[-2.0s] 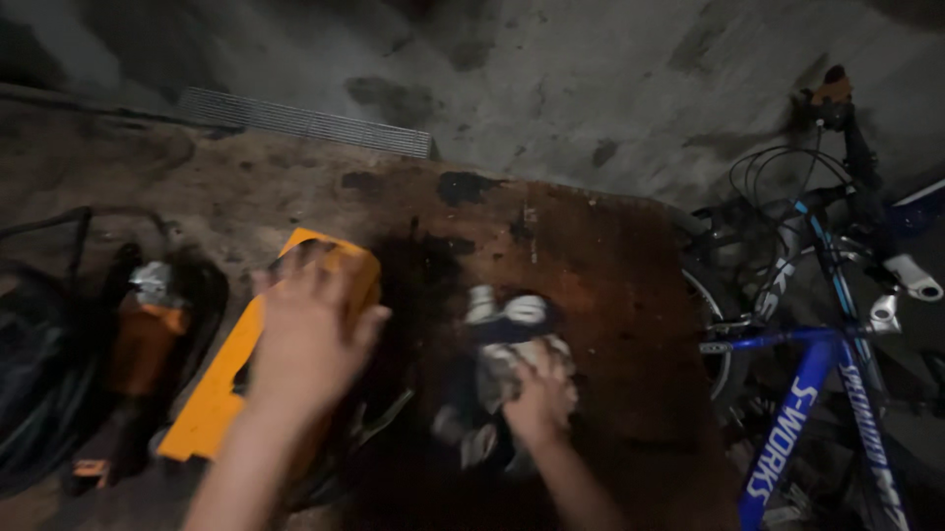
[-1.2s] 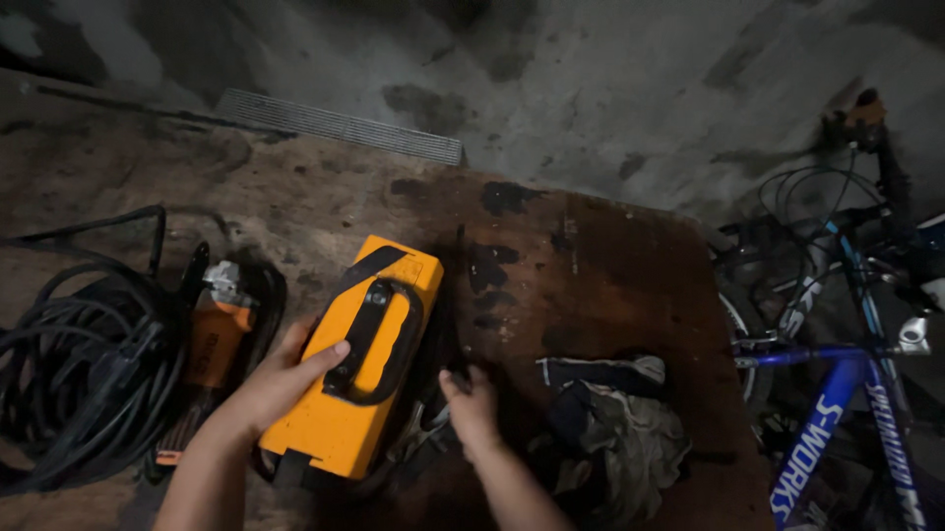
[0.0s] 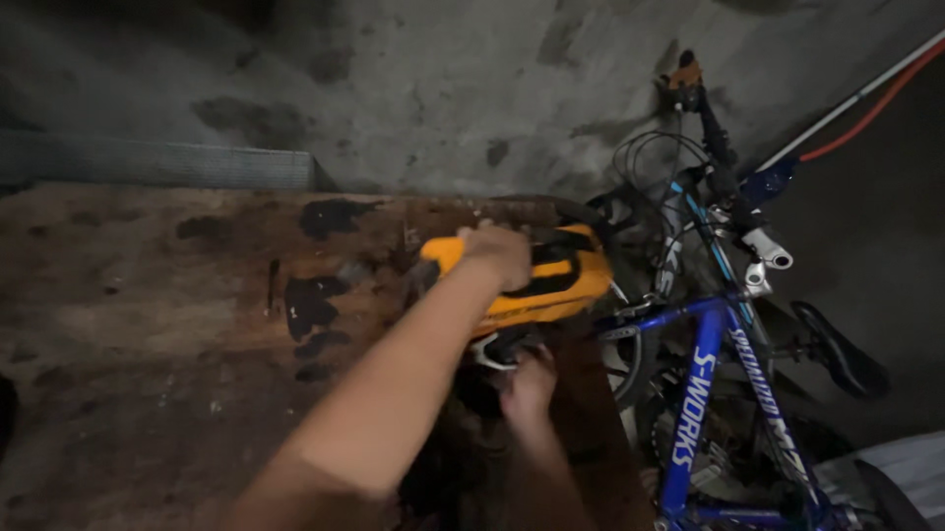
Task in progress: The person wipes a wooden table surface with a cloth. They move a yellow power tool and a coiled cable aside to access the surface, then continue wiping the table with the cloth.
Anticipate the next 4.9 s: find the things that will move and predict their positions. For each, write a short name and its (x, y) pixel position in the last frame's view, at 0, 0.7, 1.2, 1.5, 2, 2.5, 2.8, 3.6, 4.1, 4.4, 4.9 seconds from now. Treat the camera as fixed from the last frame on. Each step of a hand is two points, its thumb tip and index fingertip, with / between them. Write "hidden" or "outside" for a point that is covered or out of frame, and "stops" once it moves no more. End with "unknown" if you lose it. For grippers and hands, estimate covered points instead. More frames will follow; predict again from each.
navy and white cloth: hidden (342, 478) (214, 310) (195, 420) (313, 263) (141, 333) (260, 282) (342, 526) outside stops
yellow portable welder with black handle: (520, 277) (491, 323) stops
left hand: (519, 261)/(519, 236) (152, 423)/(147, 384) (119, 437)/(95, 399) (126, 446)/(95, 401) (149, 450)/(106, 399) (139, 455)/(90, 405) (126, 453)/(69, 396) outside outside outside outside
right hand: (520, 354)/(517, 342) outside/(319, 475) (193, 282)/(221, 241) (172, 491)/(187, 402) (301, 241)/(346, 226) (140, 355)/(138, 299) (247, 295)/(272, 251) outside/(375, 518) outside outside outside

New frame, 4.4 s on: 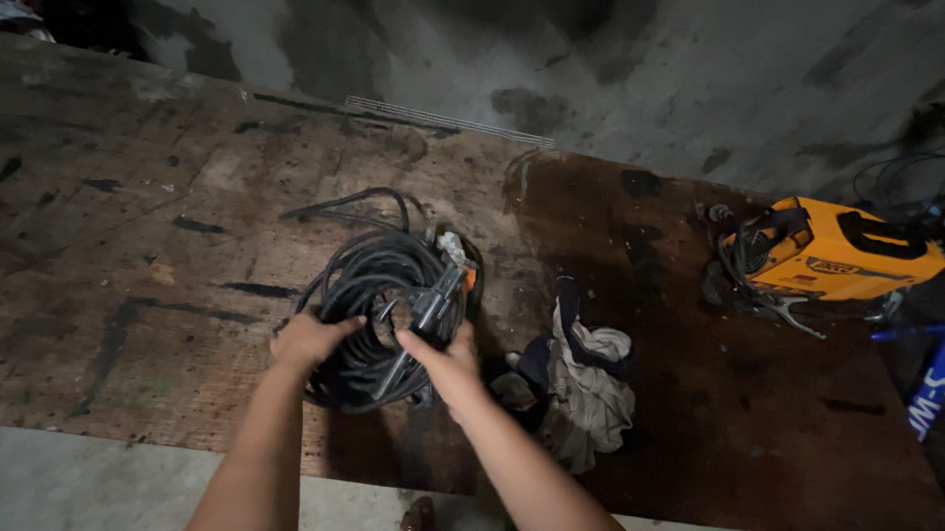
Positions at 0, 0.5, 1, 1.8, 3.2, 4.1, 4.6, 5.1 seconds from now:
coiled black cable: (381, 317) (403, 310) (814, 303) (877, 388) (924, 396) stops
orange angle grinder with cord: (464, 288) (464, 288) (464, 288) (464, 288) (549, 285) (817, 364) (786, 358) (816, 369)
left hand: (362, 324)/(321, 325) (372, 315)/(356, 305) (728, 295)/(697, 260) (798, 372)/(775, 347) (558, 293)/(543, 289) (818, 411)/(780, 370) (694, 353)/(701, 325) (544, 305)/(537, 302)
right hand: (406, 335)/(437, 319) (448, 334)/(475, 275) (900, 336)/(917, 262) outside/(944, 378) (609, 323)/(601, 304) (801, 390)/(783, 375) (755, 376)/(775, 350) (678, 351)/(689, 329)

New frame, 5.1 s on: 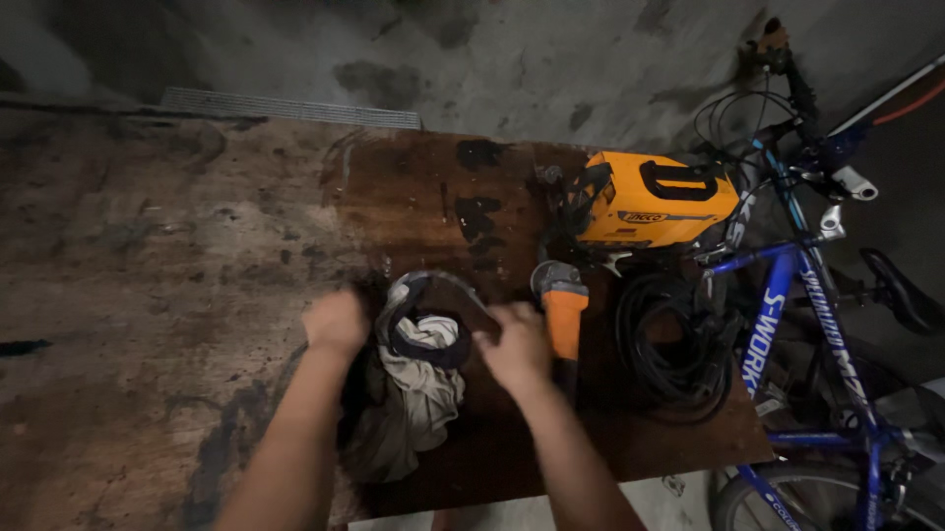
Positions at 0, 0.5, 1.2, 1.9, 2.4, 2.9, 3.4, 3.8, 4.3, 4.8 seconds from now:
navy and white cloth: (406, 391) (406, 391) (406, 391) (401, 343) (450, 426) (398, 288) (376, 296) (354, 263) (375, 224) (360, 129)
left hand: (353, 306)/(350, 303) (588, 262)/(601, 238) (450, 309)/(446, 283) (284, 365)/(280, 329) (331, 347)/(320, 320) (315, 346)/(318, 315) (313, 344)/(310, 314) (312, 340)/(314, 317) (311, 256)/(306, 234) (302, 241)/(295, 231)
right hand: (480, 337)/(492, 312) (582, 289)/(576, 281) (630, 318)/(679, 299) (381, 338)/(405, 298) (429, 424)/(449, 396) (388, 289)/(406, 252) (366, 304)/(376, 270) (348, 308)/(384, 256) (365, 268)/(401, 221) (344, 137)/(384, 126)

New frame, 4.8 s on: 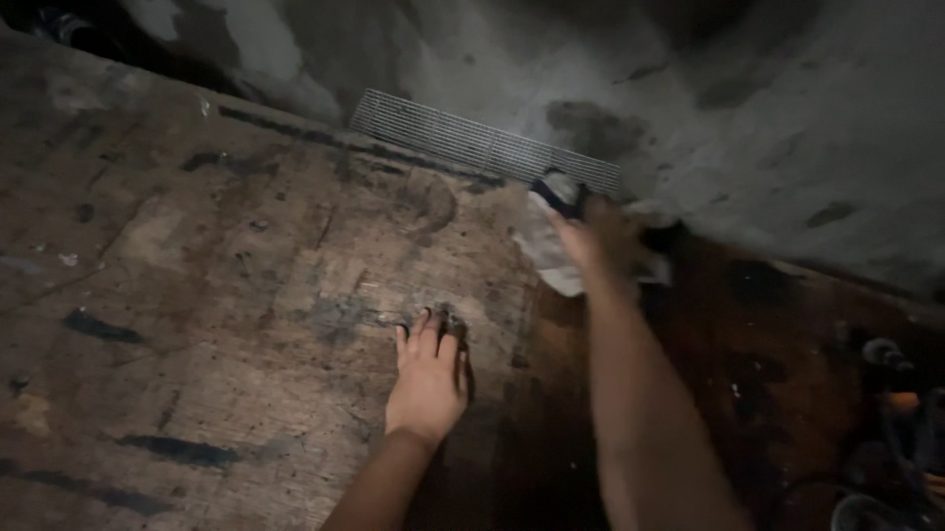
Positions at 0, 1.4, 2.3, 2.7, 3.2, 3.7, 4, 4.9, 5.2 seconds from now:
navy and white cloth: (588, 239) (500, 318) (523, 356) (511, 340) (528, 366) (519, 439) outside outside outside
left hand: (462, 357)/(455, 338) (422, 347)/(406, 305) (461, 358)/(432, 295) (458, 360)/(433, 299) (462, 368)/(435, 307) (418, 452)/(399, 393) outside/(362, 511) outside outside
right hand: (540, 211)/(591, 196) (480, 356)/(514, 301) (494, 388)/(518, 335) (492, 371)/(522, 326) (485, 387)/(539, 333) (489, 485)/(530, 435) outside outside outside

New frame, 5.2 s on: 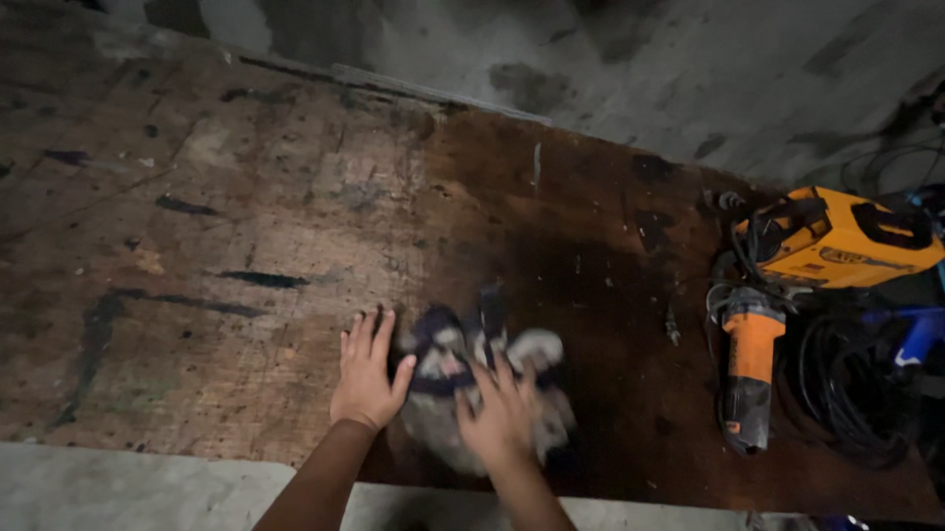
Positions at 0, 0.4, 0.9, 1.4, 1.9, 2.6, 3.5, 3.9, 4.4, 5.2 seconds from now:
navy and white cloth: (481, 383) (529, 401) (603, 408) (459, 409) (124, 373) (441, 408) (317, 162) (350, 310) (390, 255) (378, 283)
left hand: (414, 355)/(389, 308) (384, 346)/(365, 308) (406, 342)/(382, 300) (377, 332)/(364, 299) outside (227, 307)/(227, 275) (268, 259)/(236, 212) (249, 254)/(215, 214) (283, 265)/(252, 226) (285, 256)/(250, 222)
right hand: (458, 396)/(473, 354) (539, 423)/(545, 376) (580, 420)/(603, 402) (421, 448)/(451, 395) (40, 469)/(60, 399) (409, 404)/(441, 379) (268, 182)/(289, 148) (330, 368)/(330, 322) (360, 275)/(376, 238) (354, 329)/(362, 284)

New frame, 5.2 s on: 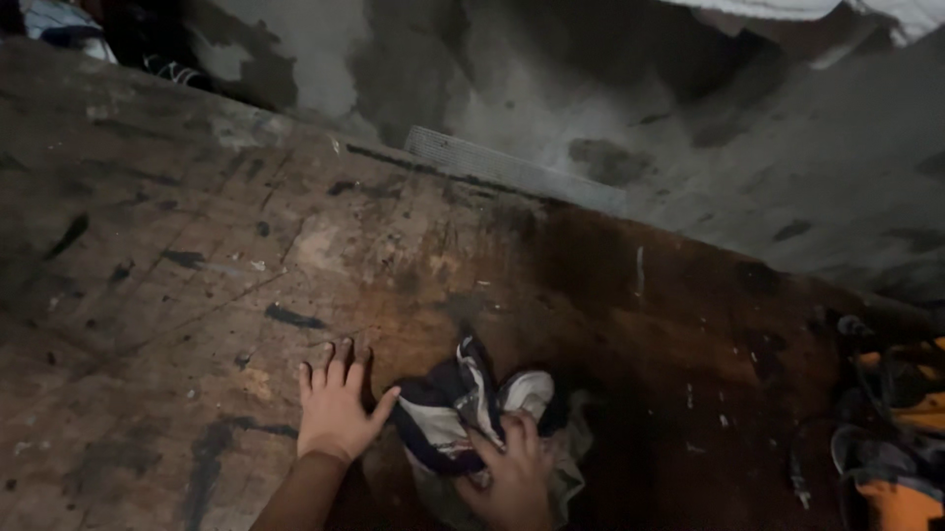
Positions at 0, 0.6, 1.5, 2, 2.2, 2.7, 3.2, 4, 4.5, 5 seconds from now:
navy and white cloth: (484, 428) (498, 264) (456, 203) (620, 244) (567, 233) (419, 251) (403, 349) (351, 247) (342, 243) (330, 311)
left hand: (393, 390)/(360, 348) (410, 287)/(390, 262) (413, 284)/(389, 259) (413, 284)/(385, 256) (414, 288)/(389, 268) (357, 259)/(338, 232) (270, 281)/(257, 248) (258, 279)/(244, 247) (267, 285)/(240, 244) (262, 289)/(230, 242)
right hand: (457, 481)/(468, 428) (463, 264)/(494, 246) (434, 214)/(450, 190) (590, 228)/(621, 231) (523, 215)/(561, 215) (381, 278)/(398, 245) (335, 396)/(360, 335) (284, 261)/(325, 225) (277, 255)/(314, 220) (243, 338)/(253, 296)

